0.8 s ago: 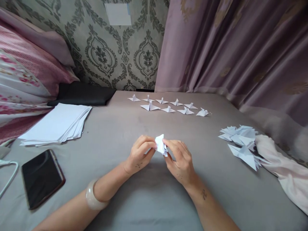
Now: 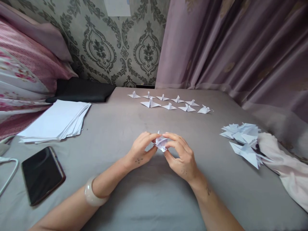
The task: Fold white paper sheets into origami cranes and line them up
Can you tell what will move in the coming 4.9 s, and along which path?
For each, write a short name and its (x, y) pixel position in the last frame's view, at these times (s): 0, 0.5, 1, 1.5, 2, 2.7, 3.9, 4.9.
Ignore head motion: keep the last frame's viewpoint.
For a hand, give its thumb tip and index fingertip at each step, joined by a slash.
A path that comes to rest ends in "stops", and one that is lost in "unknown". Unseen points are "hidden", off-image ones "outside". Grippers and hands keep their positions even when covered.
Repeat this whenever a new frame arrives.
white origami paper crane: (161, 143) (163, 141) (162, 137) (160, 139) (166, 144) (161, 144) stops
left hand: (156, 144)/(162, 137) (161, 144)/(158, 140) (158, 141)/(156, 139) (157, 142)/(156, 139) (159, 147)/(162, 145) (160, 143)/(160, 142) (161, 143)/(160, 143) (162, 143)/(161, 145)
right hand: (167, 148)/(164, 148) (165, 146)/(165, 142) (166, 144)/(167, 141) (166, 149)/(161, 144) (166, 149)/(167, 143) (162, 147)/(166, 139) (164, 144)/(165, 145) (167, 139)/(162, 140)

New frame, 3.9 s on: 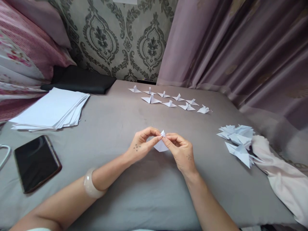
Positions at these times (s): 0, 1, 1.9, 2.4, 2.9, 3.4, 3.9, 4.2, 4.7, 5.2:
white origami paper crane: (162, 142) (162, 140) (160, 138) (153, 132) (153, 132) (154, 132) (154, 133) (154, 135) stops
left hand: (162, 138)/(161, 138) (162, 139)/(160, 141) (160, 138)/(158, 138) (151, 133)/(150, 133) (153, 138)/(150, 130) (150, 135)/(150, 136) (149, 136)/(151, 138) (147, 137)/(150, 139) (152, 136)/(148, 139) (151, 135)/(148, 134)
right hand: (165, 139)/(165, 140) (168, 134)/(162, 136) (161, 139)/(161, 139) (158, 133)/(156, 133) (158, 135)/(159, 131) (159, 135)/(157, 136) (161, 137)/(156, 137) (164, 139)/(156, 139) (159, 136)/(160, 138) (161, 133)/(159, 134)

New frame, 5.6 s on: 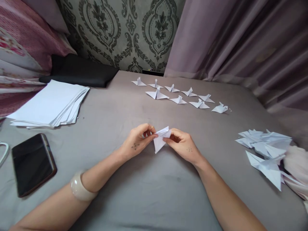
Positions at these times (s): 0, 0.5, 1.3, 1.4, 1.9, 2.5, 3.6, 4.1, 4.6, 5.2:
white origami paper crane: (161, 137) (160, 142) (159, 142) (159, 141) (160, 142) (161, 139) (162, 148) (160, 148) (159, 142) (158, 152)
left hand: (156, 135)/(154, 135) (150, 145)/(156, 143) (154, 137)/(153, 140) (154, 137)/(152, 140) (154, 140)/(153, 139) (155, 139)/(155, 140) (158, 148)/(160, 143) (159, 149)/(158, 146) (159, 146)/(156, 143) (159, 151)/(159, 148)
right hand: (166, 138)/(162, 135) (172, 146)/(162, 142) (166, 140)/(166, 144) (165, 140)/(166, 143) (168, 141)/(167, 141) (168, 144)/(166, 139) (167, 146)/(163, 143) (164, 151)/(168, 146) (163, 149)/(161, 139) (164, 154)/(159, 152)

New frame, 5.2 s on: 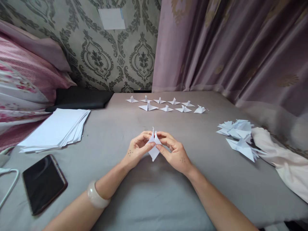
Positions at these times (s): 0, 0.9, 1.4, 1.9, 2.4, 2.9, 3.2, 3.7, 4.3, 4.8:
white origami paper crane: (154, 145) (156, 140) (158, 140) (157, 139) (158, 149) (158, 150) (158, 150) (157, 144) (155, 145) (152, 147)
left hand: (154, 144)/(154, 142) (157, 143)/(158, 143) (158, 145)/(159, 145) (156, 144)/(157, 142) (157, 145)/(159, 146) (161, 148)/(161, 148) (161, 147)/(161, 148) (156, 139)/(157, 144) (151, 142)/(152, 137) (146, 147)/(153, 146)
right hand: (158, 145)/(155, 144) (159, 144)/(158, 141) (162, 142)/(161, 144) (160, 143)/(159, 145) (160, 143)/(157, 141) (160, 142)/(159, 140) (161, 142)/(161, 143) (159, 140)/(158, 141) (158, 142)/(159, 143) (161, 150)/(153, 147)

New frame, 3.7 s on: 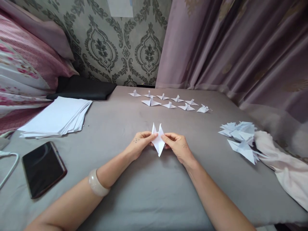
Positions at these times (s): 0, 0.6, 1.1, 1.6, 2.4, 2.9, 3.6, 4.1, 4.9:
white origami paper crane: (158, 139) (156, 141) (153, 142) (152, 141) (152, 141) (152, 141) (152, 140) (153, 140) (157, 134)
left hand: (158, 134)/(159, 139) (153, 137)/(153, 132) (147, 142)/(154, 141) (148, 141)/(148, 143) (149, 139)/(147, 142) (147, 139)/(150, 140) (143, 144)/(148, 145) (150, 139)/(146, 141) (158, 140)/(158, 136)
right hand: (161, 135)/(160, 136) (159, 137)/(160, 138) (161, 145)/(154, 142) (157, 141)/(157, 145) (156, 138)/(159, 143) (156, 138)/(157, 138) (163, 144)/(156, 142) (163, 142)/(157, 141) (158, 138)/(158, 137)

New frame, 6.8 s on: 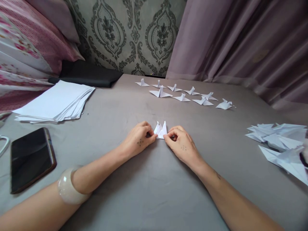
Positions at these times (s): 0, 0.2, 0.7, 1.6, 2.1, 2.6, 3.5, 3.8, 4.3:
white origami paper crane: (161, 132) (162, 132) (160, 131) (158, 141) (159, 141) (169, 136) (171, 138) stops
left hand: (156, 136)/(152, 139) (156, 136)/(158, 136) (151, 144)/(155, 146) (150, 141)/(155, 134) (156, 143)/(156, 141) (165, 135)/(162, 135) (176, 134)/(171, 135) (175, 136)/(173, 138) (172, 137)/(174, 141)
right hand: (166, 136)/(168, 140) (166, 136)/(166, 137) (170, 144)/(162, 138) (172, 148)/(161, 146) (174, 147)/(167, 143) (174, 137)/(173, 137) (177, 136)/(176, 135) (176, 134)/(173, 135) (176, 133)/(175, 135)

